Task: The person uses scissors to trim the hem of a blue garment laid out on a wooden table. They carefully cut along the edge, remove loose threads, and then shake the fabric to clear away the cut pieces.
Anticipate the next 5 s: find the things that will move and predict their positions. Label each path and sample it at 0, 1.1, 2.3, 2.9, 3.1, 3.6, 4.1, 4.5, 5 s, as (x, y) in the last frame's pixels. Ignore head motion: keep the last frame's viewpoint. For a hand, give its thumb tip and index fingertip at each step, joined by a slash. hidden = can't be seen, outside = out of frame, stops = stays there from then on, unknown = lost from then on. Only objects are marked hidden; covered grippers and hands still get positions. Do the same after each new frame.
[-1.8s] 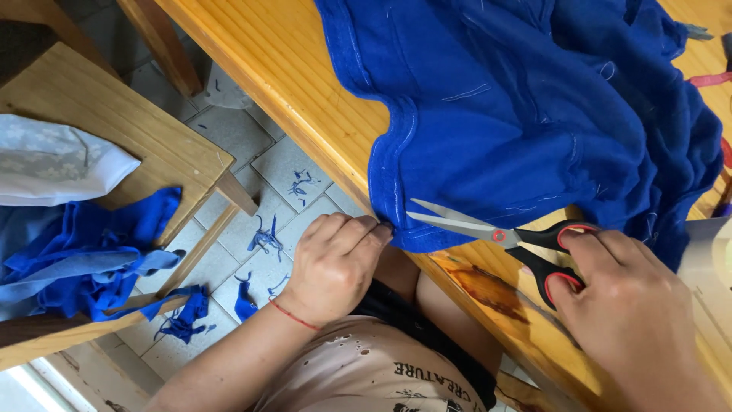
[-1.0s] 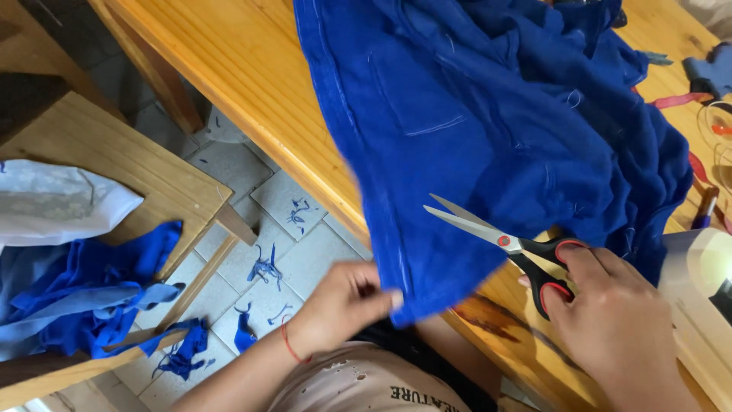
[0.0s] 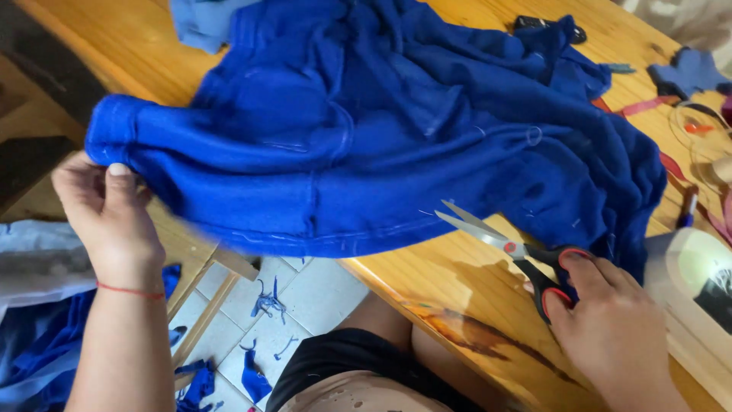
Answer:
scissors with red and black handles: (516, 251) (540, 281) (657, 404) (603, 351) (595, 343) (596, 338) (590, 320) (556, 274) (599, 320)
royal blue garment: (389, 137) (419, 131) (429, 167) (429, 167) (429, 167) (429, 167) (429, 167) (422, 170) (412, 171)
left hand: (122, 166)/(111, 164) (231, 143)/(243, 131) (424, 323)/(426, 339) (443, 254)/(435, 270) (434, 249)/(431, 258) (406, 250)/(414, 241) (422, 273)/(425, 244) (422, 275)/(425, 261) (338, 216)/(363, 207)
right hand: (556, 291)/(567, 256) (586, 324)/(588, 286) outside (659, 402)/(663, 359) (652, 392)/(655, 349) (651, 388)/(660, 346) (631, 370)/(647, 331) (574, 331)/(587, 296) (634, 383)/(640, 342)

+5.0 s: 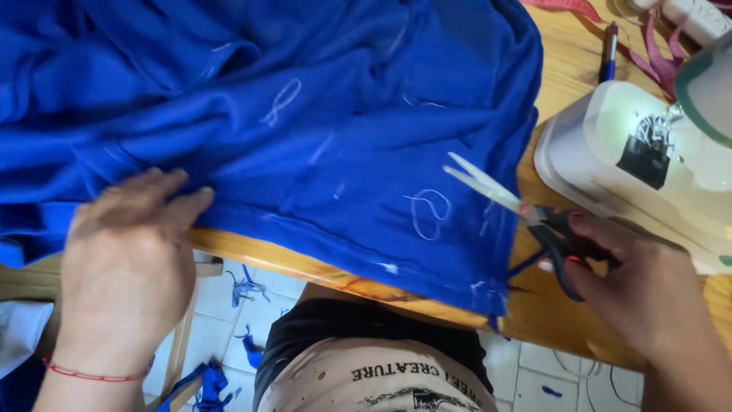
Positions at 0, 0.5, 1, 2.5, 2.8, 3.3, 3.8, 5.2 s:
scissors with red and black handles: (531, 214) (569, 244) (559, 291) (502, 338) (491, 334) (477, 330) (477, 329) (609, 264)
royal blue garment: (269, 126) (295, 154) (295, 154) (297, 171) (297, 172) (299, 176) (301, 178) (304, 191)
left hand: (184, 221)/(218, 196) outside (420, 306)/(421, 316) (398, 329)/(404, 329) (403, 335)/(408, 335) (408, 339)/(416, 338) (408, 341)/(416, 338) (375, 353)/(382, 338)
right hand: (572, 267)/(572, 223) (610, 301)/(617, 256) (609, 343)/(609, 297) (555, 372)/(552, 336) (545, 369)/(542, 330) (534, 362)/(533, 325) (535, 362)/(531, 327) (654, 319)/(657, 286)

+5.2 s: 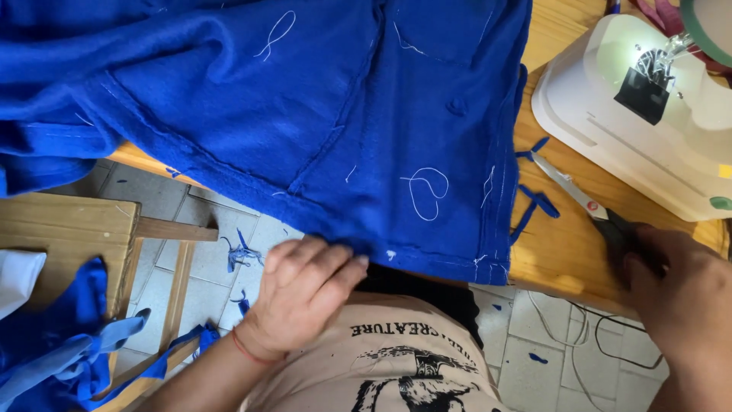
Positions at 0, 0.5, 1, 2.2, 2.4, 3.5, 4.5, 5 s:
royal blue garment: (286, 101) (286, 101) (280, 83) (282, 87) (283, 87) (266, 54) stops
left hand: (359, 277)/(366, 263) (364, 241)/(390, 224) (376, 200)/(363, 220) (399, 215)/(401, 233) (396, 216)/(401, 233) (426, 254)/(458, 197) (432, 244)/(415, 266) (385, 223)/(391, 151)
right hand: (636, 263)/(642, 231) (434, 278)/(432, 227) (463, 205)/(456, 203) (435, 230)/(422, 236) (443, 236)/(436, 246) (511, 245)/(527, 202) (506, 252)/(502, 225) (471, 242)/(470, 207)

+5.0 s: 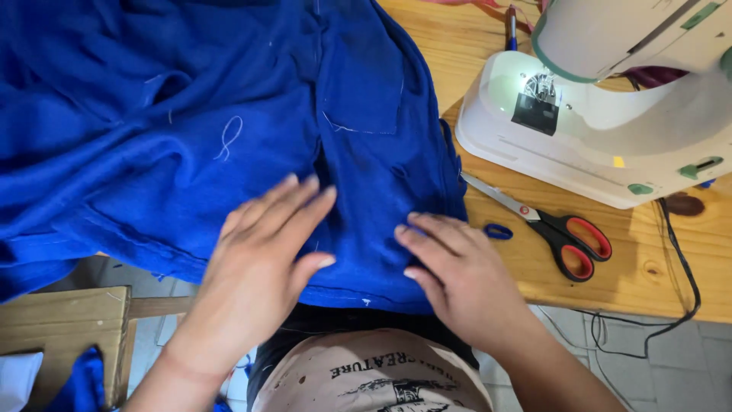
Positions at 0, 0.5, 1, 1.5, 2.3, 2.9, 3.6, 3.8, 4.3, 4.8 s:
scissors with red and black handles: (531, 214) (531, 214) (520, 211) (548, 205) (425, 171) (424, 172) (418, 172) (417, 170) (420, 166) (384, 158)
left hand: (328, 266)/(321, 203) (241, 356)/(246, 333) (337, 181)/(331, 187) (318, 150)/(323, 158) (334, 157)/(323, 170) (333, 164)/(323, 174) (333, 158)/(326, 171) (332, 160)/(326, 171) (301, 131)/(304, 137) (295, 125)/(293, 114)
right hand: (411, 268)/(404, 237) (399, 226)/(389, 191) (518, 239)/(521, 218) (541, 219)/(539, 187) (387, 163)/(384, 166) (384, 167)/(380, 174) (377, 168)/(373, 173) (377, 166)/(373, 172) (381, 166)/(380, 169) (347, 158)/(343, 160)

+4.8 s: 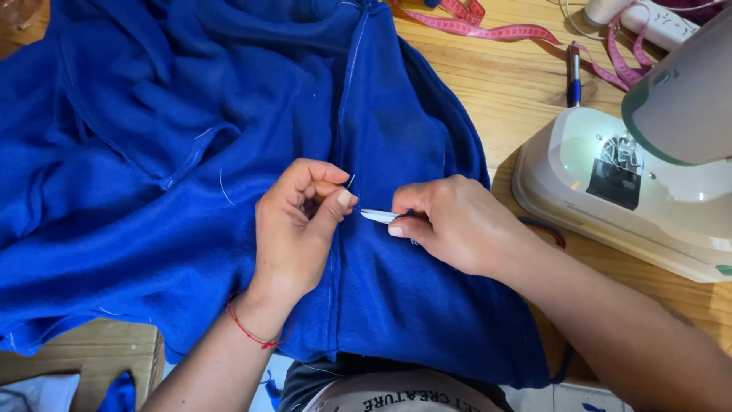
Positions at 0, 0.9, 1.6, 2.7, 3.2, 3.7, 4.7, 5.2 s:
scissors with red and black handles: (440, 227) (477, 240) (603, 292) (676, 352) stops
royal blue garment: (263, 172) (263, 172) (263, 172) (263, 172) (270, 222) (242, 181) (283, 240) (247, 272)
left hand: (346, 189)/(346, 180) (291, 168)/(294, 140) (386, 349)/(370, 255) (142, 386)/(134, 327) outside outside outside outside/(35, 64)
right hand: (398, 223)/(393, 223) (440, 233)/(436, 233) (606, 307)/(582, 258) (452, 366)/(436, 303) unknown

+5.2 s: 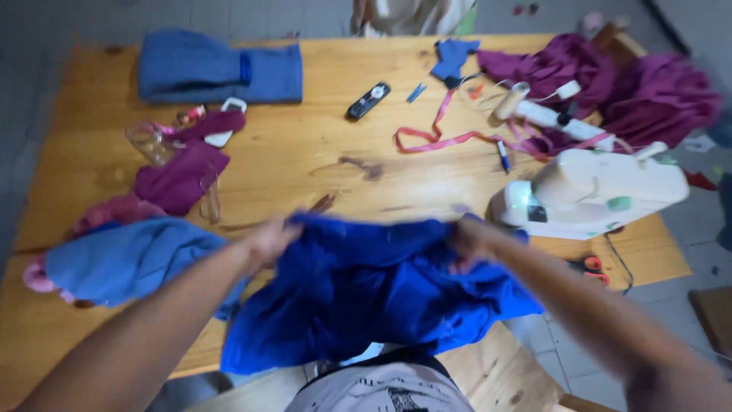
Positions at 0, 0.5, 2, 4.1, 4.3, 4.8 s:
royal blue garment: (372, 292) (352, 271) (367, 237) (377, 201) (365, 145) (349, 225)
left hand: (305, 226)/(306, 229) (293, 354)/(288, 351) (282, 242)/(287, 242) (271, 204)/(270, 181) (280, 216)/(294, 202) (276, 325)/(276, 316)
right hand: (462, 245)/(440, 234) (437, 332)/(434, 335) (484, 278)/(481, 268) (487, 194)/(481, 177) (451, 249)/(449, 242) (427, 349)/(423, 337)

